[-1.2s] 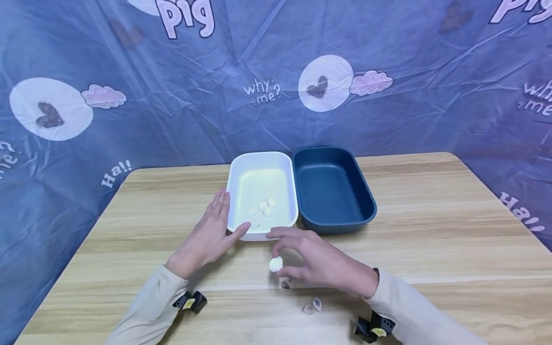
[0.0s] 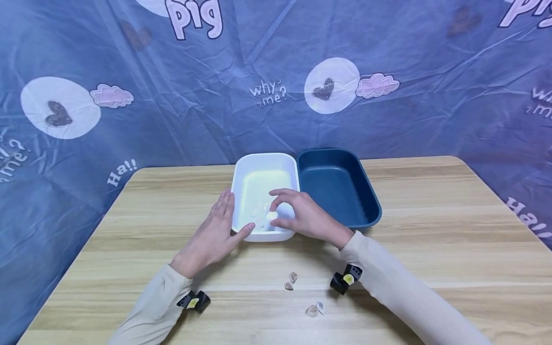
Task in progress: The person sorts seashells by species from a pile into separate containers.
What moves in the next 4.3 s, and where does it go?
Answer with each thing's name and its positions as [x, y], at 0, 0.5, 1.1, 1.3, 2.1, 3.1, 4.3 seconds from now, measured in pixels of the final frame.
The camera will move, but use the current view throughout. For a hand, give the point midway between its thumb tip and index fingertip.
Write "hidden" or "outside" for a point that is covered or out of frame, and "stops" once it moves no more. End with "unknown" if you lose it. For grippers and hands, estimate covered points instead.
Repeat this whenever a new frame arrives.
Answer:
right hand: [276, 220] [274, 216] [278, 210] [287, 211] [316, 254] [332, 313] [327, 313]

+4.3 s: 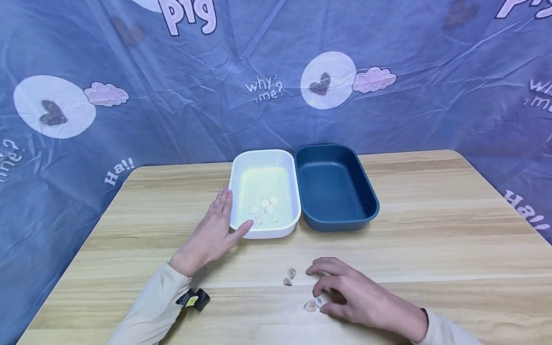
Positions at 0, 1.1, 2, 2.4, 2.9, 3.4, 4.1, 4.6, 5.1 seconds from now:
small gray-white seashell: [320, 301] [322, 301] [330, 206] [318, 191] [313, 196] stops
right hand: [325, 309] [327, 307] [336, 209] [326, 192] [325, 191] [331, 201] [324, 248] [305, 274] [296, 278]

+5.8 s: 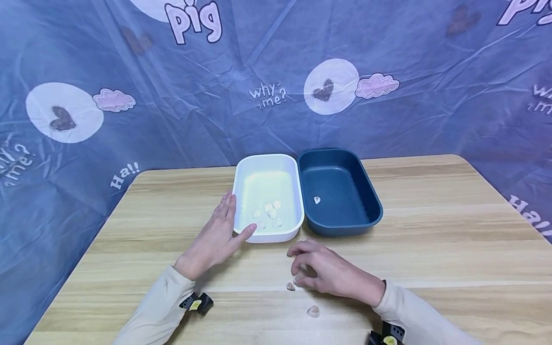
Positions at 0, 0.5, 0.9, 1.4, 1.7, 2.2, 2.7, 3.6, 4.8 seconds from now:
small brown seashell: [294, 279] [295, 272] [309, 239] [333, 197] stops
right hand: [301, 284] [302, 276] [316, 243] [340, 198] [339, 195] [338, 192] [340, 185] [331, 243] [295, 292]

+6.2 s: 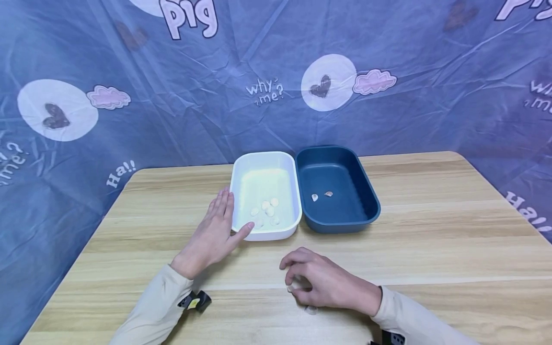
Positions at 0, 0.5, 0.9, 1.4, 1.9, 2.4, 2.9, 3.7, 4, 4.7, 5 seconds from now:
small gray-brown seashell: [290, 288] [292, 289] [293, 284] [300, 274] [318, 243] [337, 201] [343, 189] [355, 199] stops
right hand: [297, 294] [299, 293] [301, 290] [306, 282] [326, 247] [346, 203] [352, 193] [356, 190] [357, 204] [340, 240] [331, 266]

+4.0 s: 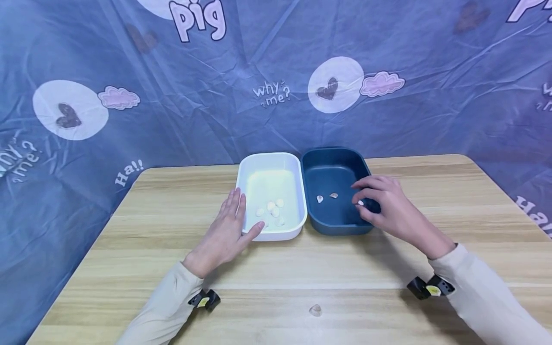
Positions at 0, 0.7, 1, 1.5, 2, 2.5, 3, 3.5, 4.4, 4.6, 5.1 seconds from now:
ribbed beige seashell: [316, 310] [316, 310] [316, 310] [316, 310] [315, 311] [316, 305] [321, 285] [328, 254] [339, 220] [340, 217] [342, 204]
right hand: [362, 207] [345, 243] [336, 268] [323, 315] [319, 321] [322, 309] [327, 291] [335, 260] [345, 221] [346, 219] [348, 204]

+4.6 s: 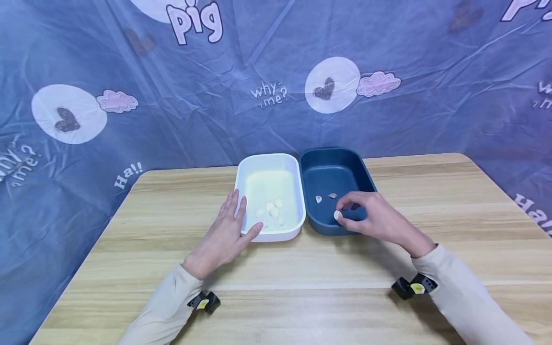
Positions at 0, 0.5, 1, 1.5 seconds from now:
ribbed beige seashell: [338, 216] [340, 203] [335, 201] [333, 207]
right hand: [344, 218] [346, 203] [344, 202] [351, 195]

